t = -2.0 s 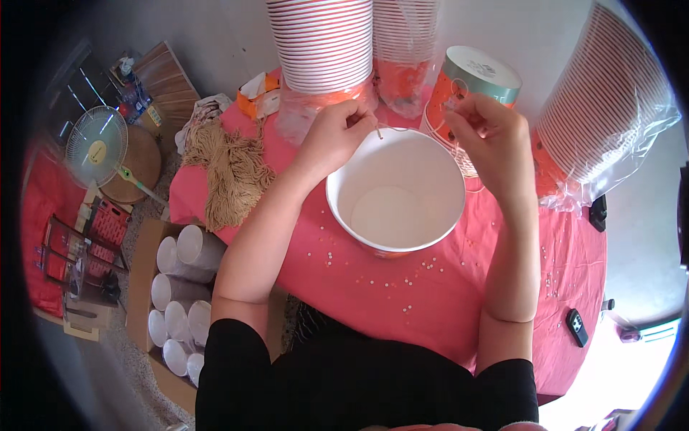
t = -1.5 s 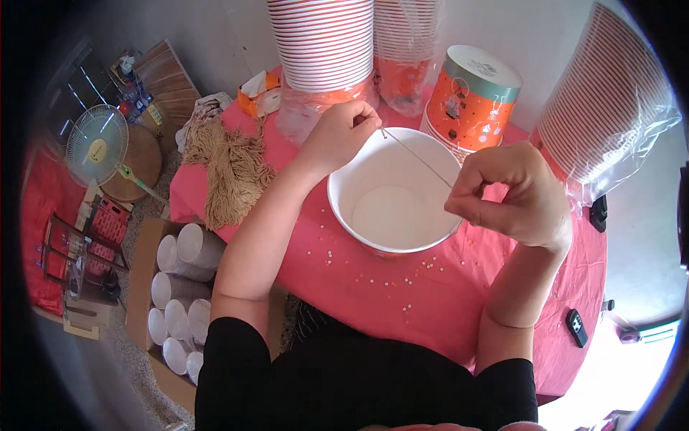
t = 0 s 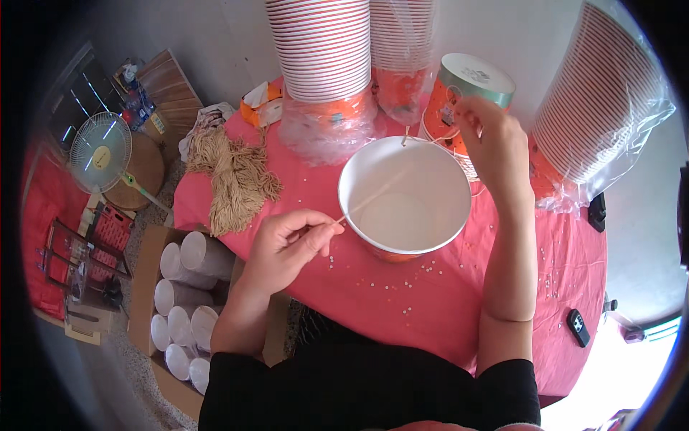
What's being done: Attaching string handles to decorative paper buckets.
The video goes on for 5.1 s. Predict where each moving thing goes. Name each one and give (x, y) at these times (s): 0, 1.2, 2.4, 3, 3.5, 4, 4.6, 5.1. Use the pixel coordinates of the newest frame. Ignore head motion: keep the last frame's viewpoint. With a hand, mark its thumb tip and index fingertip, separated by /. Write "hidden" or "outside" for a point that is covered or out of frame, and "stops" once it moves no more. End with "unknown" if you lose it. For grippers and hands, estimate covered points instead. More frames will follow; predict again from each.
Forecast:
orange Halloween paper bucket: (405, 198) (394, 195) (391, 171) stops
tan twine string: (404, 172) (444, 154) (481, 133) (479, 135) (477, 134) (477, 133) (478, 134) (464, 173)
left hand: (329, 227)/(338, 228) (376, 254)/(379, 235) (346, 249)/(357, 240) (346, 250)/(355, 241) (345, 249)/(356, 241) (347, 248)/(357, 241) (345, 248)/(356, 241) (349, 227)/(355, 213)
right hand: (465, 118)/(463, 108) (394, 213)/(392, 210) (404, 244)/(408, 241) (403, 247)/(409, 243) (404, 245)/(406, 243) (399, 242)/(402, 240) (400, 244)/(405, 243) (391, 235)/(391, 233)

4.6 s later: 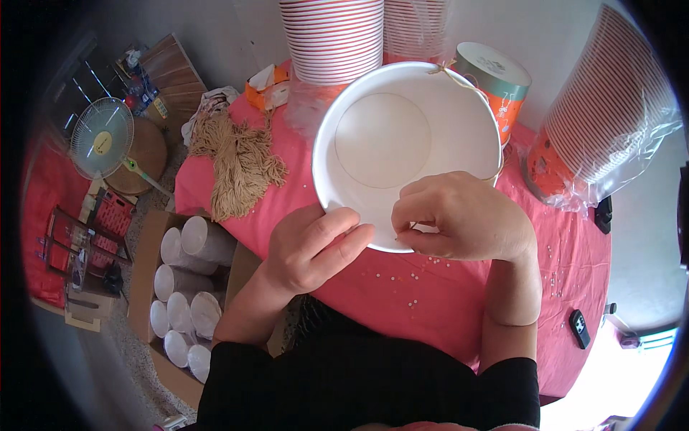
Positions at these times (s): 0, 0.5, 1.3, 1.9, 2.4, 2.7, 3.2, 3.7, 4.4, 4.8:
tan twine string: (497, 124) (481, 163) (440, 112) (387, 193) (374, 197) (374, 201) (385, 190) (392, 182) (393, 172) (382, 182)
left hand: (354, 236)/(366, 229) (358, 214)/(365, 199) (383, 208)/(374, 197) (298, 180)/(299, 173) (350, 197)/(347, 166) (355, 200)/(365, 192) (368, 181)/(368, 176) (371, 183)/(374, 183) (370, 196)/(374, 190) (371, 197)/(377, 192)
right hand: (412, 235)/(417, 234) (402, 224)/(402, 222) (397, 215)/(391, 205) (418, 184)/(409, 175) (381, 201)/(370, 187) (379, 184)/(380, 184) (403, 188)/(394, 178) (406, 155)/(403, 143) (418, 165)/(418, 157) (396, 178)/(395, 173)

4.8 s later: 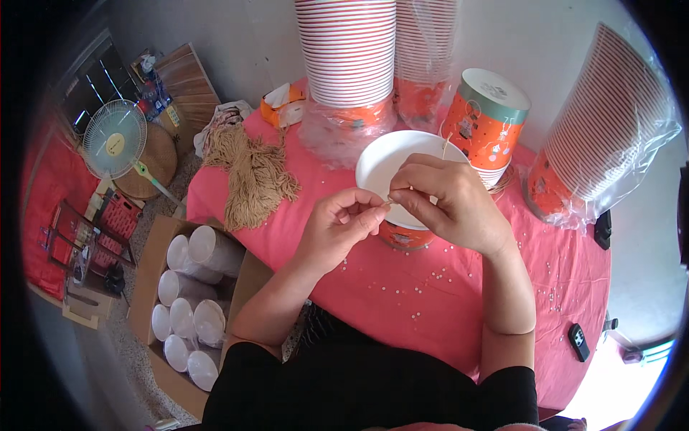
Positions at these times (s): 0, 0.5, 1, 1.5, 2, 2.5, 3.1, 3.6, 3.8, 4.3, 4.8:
tan twine string: (391, 200) (384, 200) (383, 205) (379, 211) (375, 200) (381, 195) (387, 194) (387, 186) (386, 188) (423, 171) (422, 169)
left hand: (381, 214)/(386, 209) (382, 213)/(385, 203) (379, 212)/(377, 206) (368, 205)/(369, 200) (362, 200)/(364, 200) (365, 201)/(368, 194) (373, 209)/(372, 205) (379, 193)/(378, 184) (377, 199)/(375, 192) (374, 214)/(373, 207) (370, 218)/(363, 199)
right hand: (403, 197)/(403, 192) (394, 201)/(396, 198) (390, 200)/(391, 201) (387, 206)/(397, 207) (383, 210)/(379, 197) (390, 196)/(389, 187) (403, 185)/(404, 176) (403, 194)/(401, 180) (410, 195)/(403, 178) (466, 146)/(470, 138) (461, 149)/(465, 144)

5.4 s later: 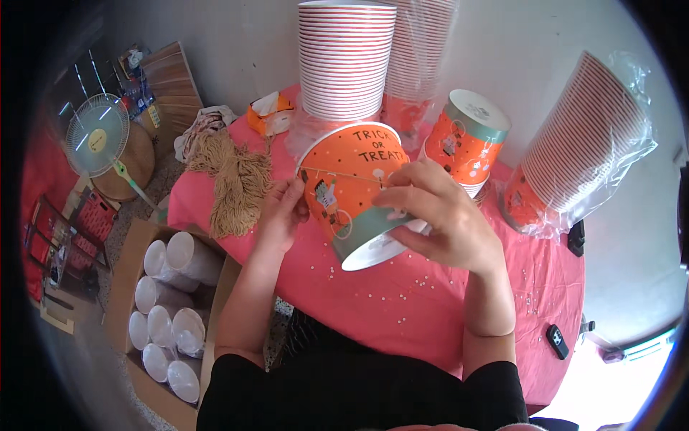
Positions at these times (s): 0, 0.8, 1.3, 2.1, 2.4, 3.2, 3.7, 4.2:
orange Halloween paper bucket: (361, 194) (480, 102) (468, 131) stops
orange Halloween paper bucket: hidden hidden hidden hidden hidden (354, 13) (391, 24) (379, 150)
left hand: (296, 178)/(303, 181) (353, 204)/(354, 198) (354, 209)/(356, 205) (364, 216)/(366, 212) (366, 216)/(369, 211) (364, 215)/(365, 212) (357, 204)/(358, 196) (362, 229)/(319, 153)
right hand: (398, 232)/(384, 200) (525, 61)/(521, 63) (512, 112)/(511, 123) (485, 72)/(489, 65) (397, 8)/(395, 1) outside outside (422, 182)/(416, 169)

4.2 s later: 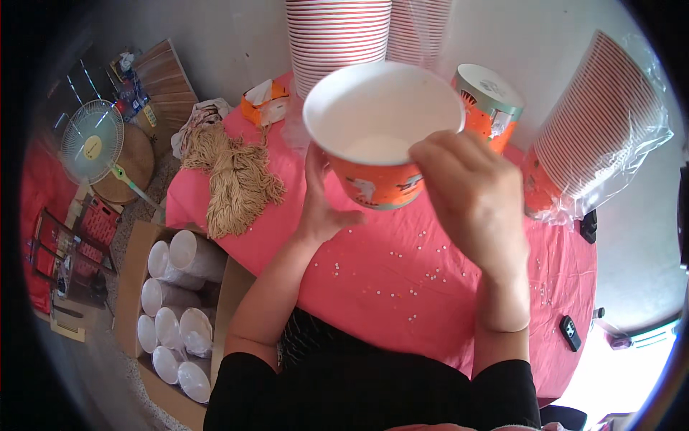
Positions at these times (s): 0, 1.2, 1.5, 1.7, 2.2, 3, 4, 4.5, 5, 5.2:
orange Halloween paper bucket: (382, 135) (371, 194) (400, 178) (398, 188) (410, 188) (416, 187) (410, 195) stops
tan twine string: hidden hidden hidden hidden hidden (313, 225) (370, 223) (380, 220) (398, 194) (429, 189)
left hand: (367, 222)/(316, 141) (313, 167)/(344, 164) (326, 169)/(333, 169) (332, 176)/(335, 173) (277, 176)/(274, 170) (365, 245)/(364, 239) (370, 226)/(364, 223) (375, 223)/(371, 222) (338, 227)/(335, 210) (323, 241)/(328, 229)
right hand: (434, 170)/(427, 156) (440, 161)/(432, 150) (423, 181)/(423, 174) (399, 207)/(401, 198) (389, 229)/(395, 220) (375, 243)/(374, 228) (401, 206)/(402, 203) (394, 216)/(388, 215) (513, 120)/(503, 120) (595, 124)/(582, 114)

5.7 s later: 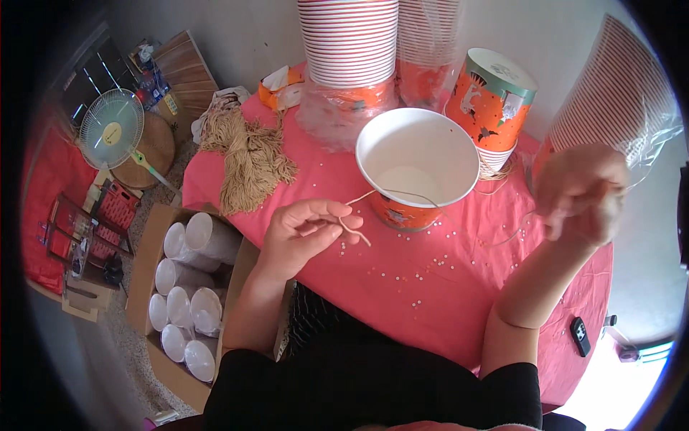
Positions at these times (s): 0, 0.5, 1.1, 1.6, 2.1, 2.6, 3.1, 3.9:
tan twine string: (423, 198) (401, 197) (393, 181) (404, 194) (391, 179) (401, 202) (414, 225) (410, 230)
left hand: (338, 230)/(348, 213) (346, 192)/(344, 185) (380, 184)/(380, 182) (372, 178)/(375, 179) (374, 184)/(377, 181) (371, 195)/(374, 192) (378, 200)/(380, 191) (375, 194)/(371, 190)
right hand: (601, 184)/(569, 186) (427, 211)/(439, 193) (413, 176)/(410, 172) (419, 170)/(422, 161) (410, 182)/(413, 175) (411, 188)/(411, 181) (398, 193)/(401, 184) (392, 191)/(390, 193)

